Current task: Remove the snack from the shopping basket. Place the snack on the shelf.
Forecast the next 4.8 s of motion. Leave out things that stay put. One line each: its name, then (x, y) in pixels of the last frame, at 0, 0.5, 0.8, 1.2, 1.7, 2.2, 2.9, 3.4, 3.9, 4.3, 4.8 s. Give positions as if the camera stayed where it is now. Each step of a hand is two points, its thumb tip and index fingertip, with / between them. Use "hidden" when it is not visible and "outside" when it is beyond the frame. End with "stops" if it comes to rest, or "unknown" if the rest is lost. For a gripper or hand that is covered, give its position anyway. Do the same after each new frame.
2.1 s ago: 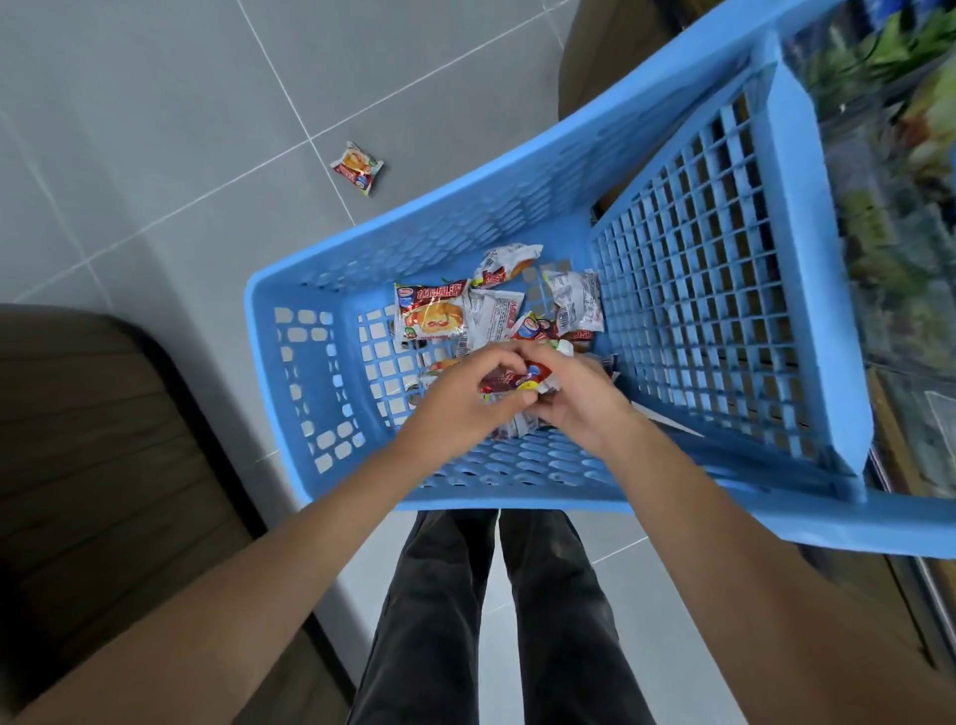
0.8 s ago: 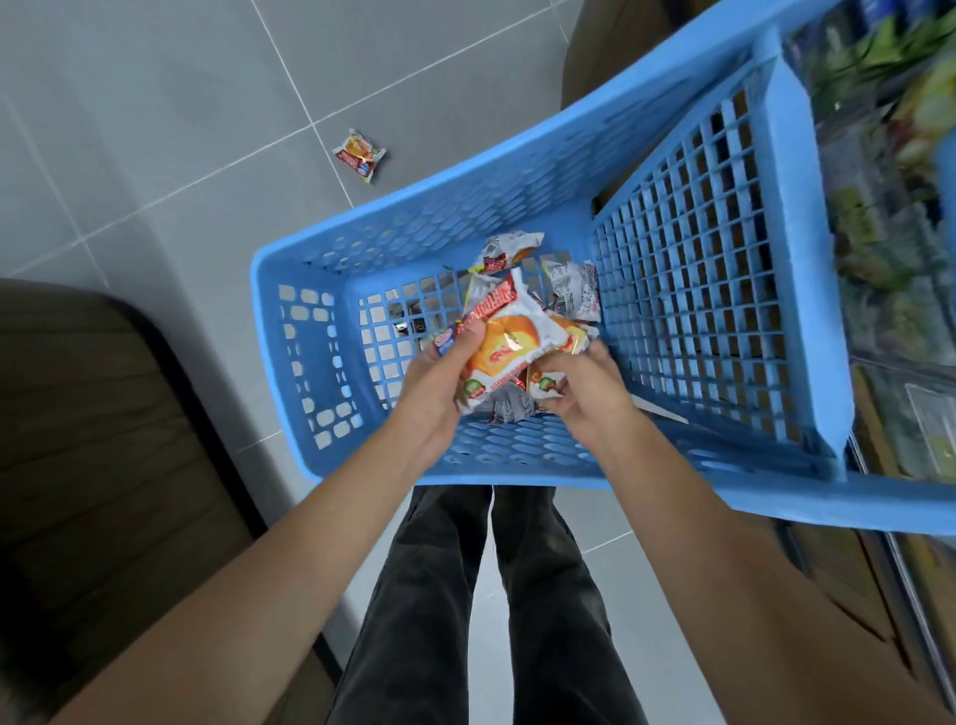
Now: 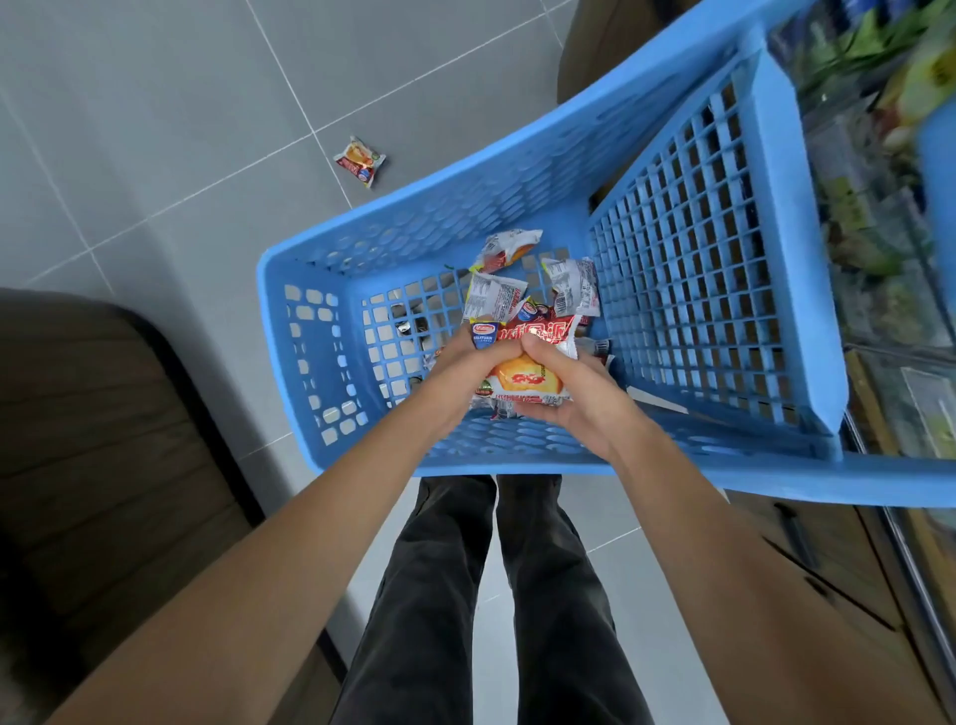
red and white snack cake packet: (526, 359) (592, 327) (592, 324) (603, 351) outside outside outside outside outside outside outside
red and white snack cake packet: (506, 250) (506, 250) (535, 245) (524, 250) (810, 702) outside outside outside outside outside outside
left hand: (526, 343)/(523, 328) (511, 279)/(483, 241) (517, 264)/(510, 255) (505, 252)/(500, 268) (789, 648)/(814, 657) outside outside outside outside outside outside
right hand: (519, 338)/(513, 338) (597, 305)/(608, 326) (598, 298)/(607, 318) (612, 328)/(613, 330) outside outside outside outside outside outside outside

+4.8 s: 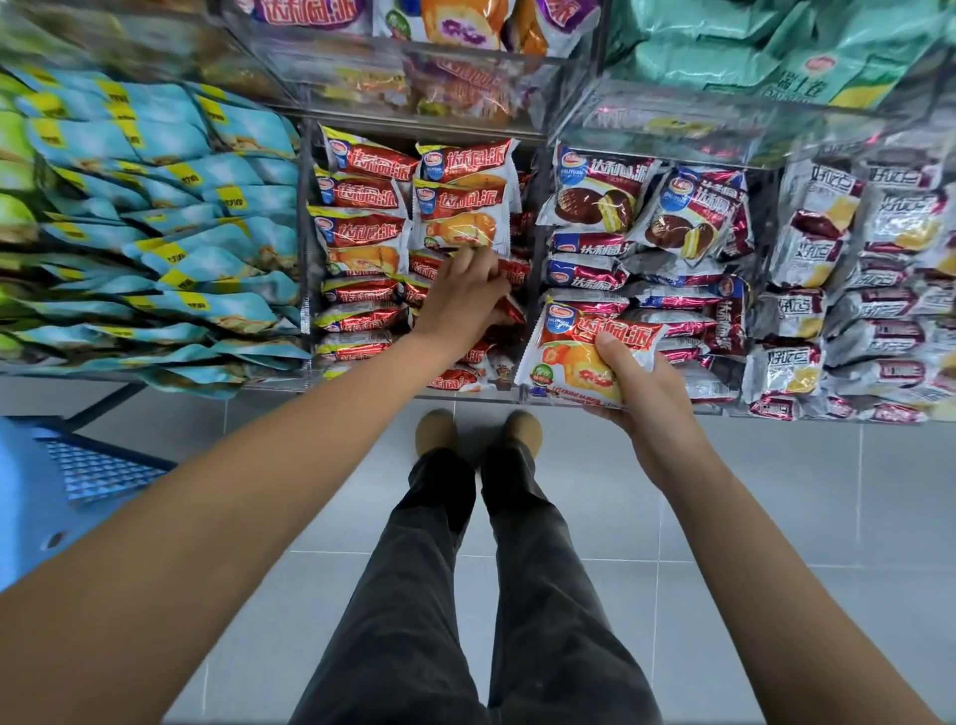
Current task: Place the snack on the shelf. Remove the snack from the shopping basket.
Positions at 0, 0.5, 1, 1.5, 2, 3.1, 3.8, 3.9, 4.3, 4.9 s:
red and white snack cake packet: (590, 356) (518, 293) (461, 240) (450, 264) (450, 262) hidden hidden hidden hidden hidden
red and white snack cake packet: (17, 622) (17, 622) (17, 622) (17, 622) (17, 622) (17, 622) (17, 622) (17, 622) outside (6, 604)
left hand: (500, 307)/(497, 283) (458, 251)/(464, 249) (454, 256)/(427, 203) (429, 261)/(405, 229) (425, 271)/(408, 249) outside outside (20, 628)/(5, 608) outside outside
right hand: (595, 330)/(597, 338) (523, 271)/(536, 272) (455, 246)/(477, 214) (456, 264)/(477, 238) (476, 270)/(503, 257) outside outside outside outside outside

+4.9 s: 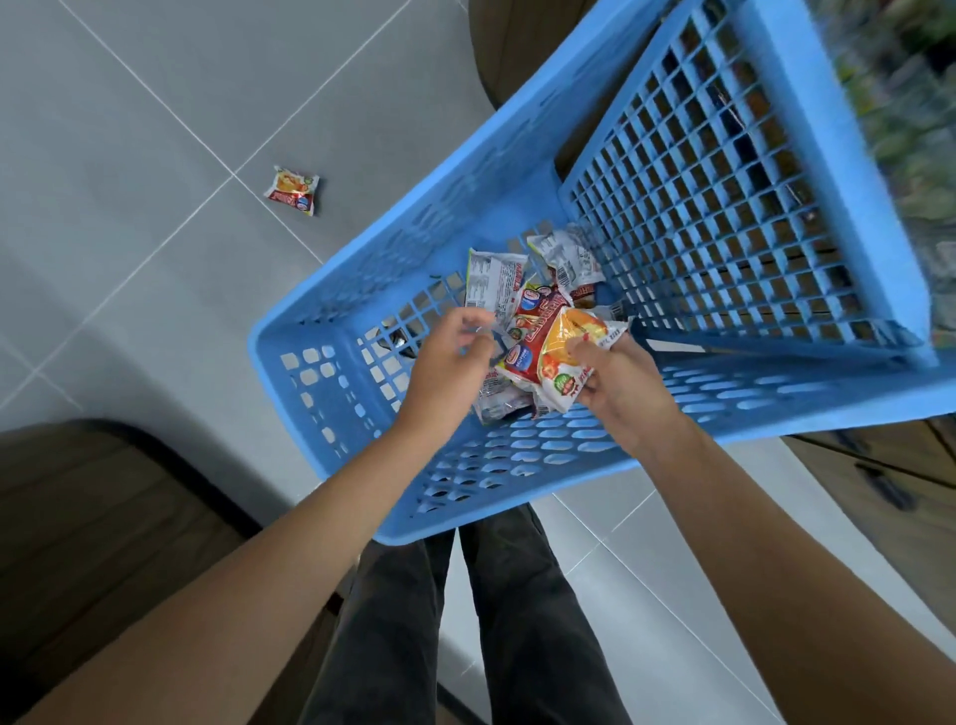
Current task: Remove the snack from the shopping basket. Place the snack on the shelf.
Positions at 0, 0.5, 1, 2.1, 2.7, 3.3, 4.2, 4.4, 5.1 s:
red and white snack cake packet: (560, 348) (570, 364) (657, 314) (647, 307) (718, 266) (714, 290) hidden hidden hidden
red and white snack cake packet: (533, 305) (533, 305) (533, 305) (584, 341) (668, 306) (642, 330) outside outside outside
red and white snack cake packet: hidden hidden (586, 297) (586, 297) (586, 297) (525, 316) outside outside outside
left hand: (489, 329)/(502, 315) (547, 368)/(551, 333) (539, 330)/(541, 281) (569, 301)/(584, 295) (546, 304)/(525, 282) (517, 327)/(507, 321) outside outside outside
right hand: (564, 345)/(564, 325) (574, 340)/(579, 346) (671, 305)/(670, 310) (592, 302)/(578, 326) (669, 292)/(688, 283) (641, 330)/(651, 318) outside outside outside

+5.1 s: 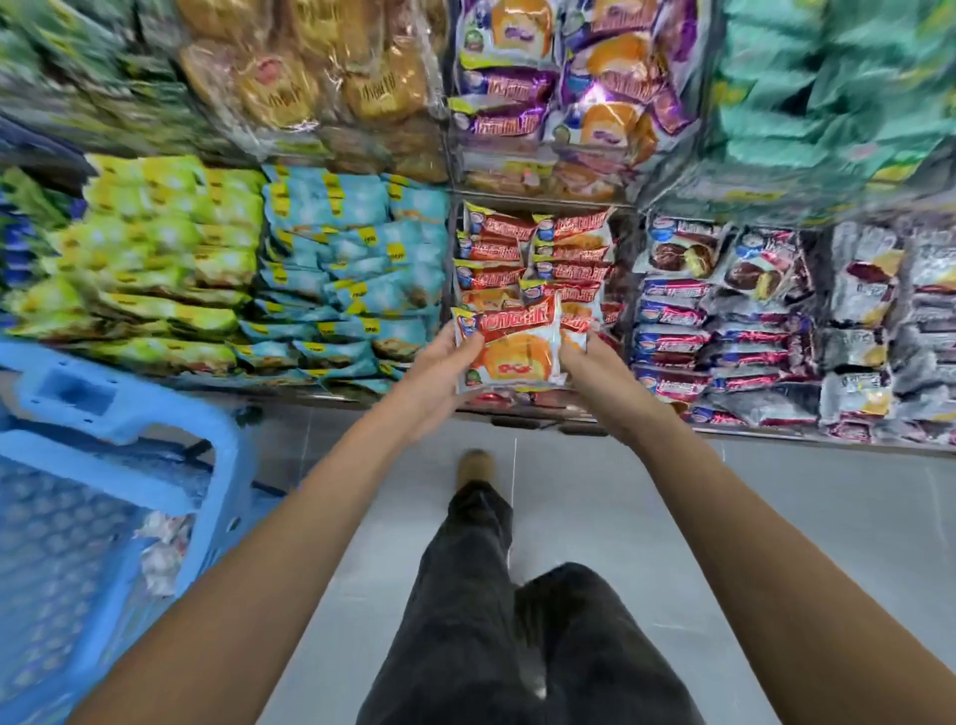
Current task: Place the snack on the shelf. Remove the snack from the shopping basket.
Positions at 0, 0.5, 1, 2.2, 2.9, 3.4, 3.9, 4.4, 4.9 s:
red and white snack cake packet: (575, 332) (521, 302) (496, 327) (496, 324) (496, 324) hidden hidden hidden hidden
red and white snack cake packet: (511, 345) (514, 334) (488, 351) (490, 358) (490, 358) hidden hidden hidden hidden
red and white snack cake packet: (219, 582) (219, 582) (219, 582) (219, 582) (219, 582) (219, 582) (219, 582) (176, 584) (153, 583)
left hand: (482, 335)/(492, 316) (492, 324)/(488, 302) (463, 341)/(455, 294) (450, 363)/(443, 336) outside outside (157, 606)/(167, 607) (169, 578)/(166, 569) (92, 625)/(77, 606)
right hand: (540, 337)/(534, 333) (506, 346)/(521, 311) (478, 365)/(519, 307) (544, 379)/(558, 364) outside outside (150, 569)/(166, 560) (171, 566)/(187, 573) (148, 577)/(154, 571)

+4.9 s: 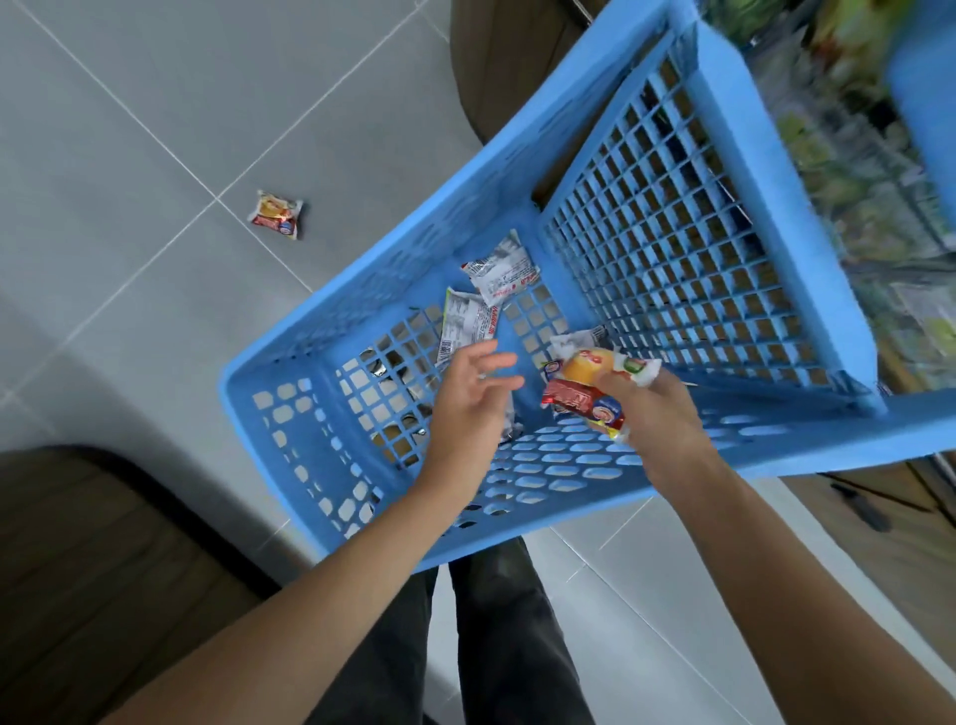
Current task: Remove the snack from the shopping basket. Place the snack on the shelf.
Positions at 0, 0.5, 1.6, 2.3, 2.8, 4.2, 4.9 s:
red and white snack cake packet: (595, 386) (690, 358) hidden (636, 418) (594, 389) hidden hidden
red and white snack cake packet: (583, 379) (593, 376) (554, 436) (630, 369) (595, 343) outside outside
red and white snack cake packet: (468, 323) (468, 323) (468, 323) (468, 323) (469, 312) outside outside
left hand: (501, 378)/(504, 343) (587, 385)/(568, 356) (568, 440)/(551, 394) (477, 324)/(485, 329) (480, 338)/(458, 306) outside outside
right hand: (593, 375)/(597, 372) (689, 352)/(717, 374) (560, 413)/(560, 377) (633, 347)/(641, 345) (606, 317)/(617, 322) outside outside

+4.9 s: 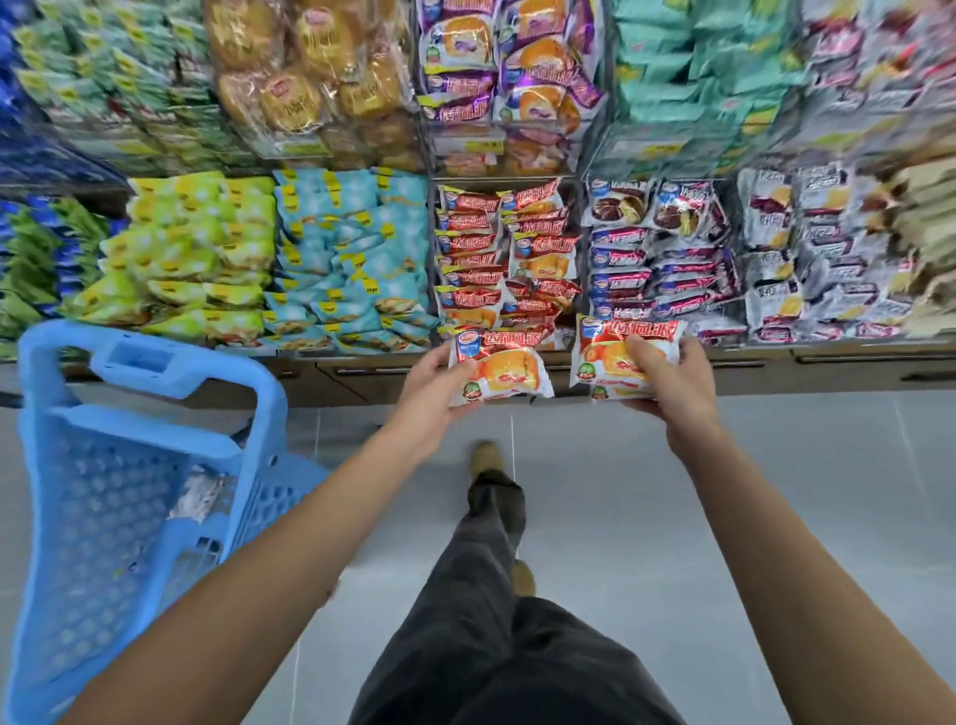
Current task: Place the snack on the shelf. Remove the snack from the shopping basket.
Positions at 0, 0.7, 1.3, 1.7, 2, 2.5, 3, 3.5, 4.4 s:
red and white snack cake packet: (627, 354) (539, 276) (536, 286) (549, 287) (549, 287) (549, 287) (549, 287) hidden hidden
red and white snack cake packet: (500, 366) (530, 298) (536, 308) (548, 295) (548, 303) (551, 304) (552, 320) hidden hidden
left hand: (477, 365)/(474, 348) (510, 318)/(514, 294) (520, 321)/(511, 300) (526, 308)/(523, 286) (524, 315)/(522, 295) (526, 311)/(521, 298) (453, 604)/(445, 592) outside (222, 608)/(207, 591)
right hand: (629, 337)/(646, 336) (535, 275)/(549, 265) (542, 289)/(549, 267) (554, 320)/(560, 312) (554, 324)/(557, 321) (574, 313)/(578, 323) (534, 471)/(539, 479) (264, 583)/(264, 596) (253, 513)/(270, 491)

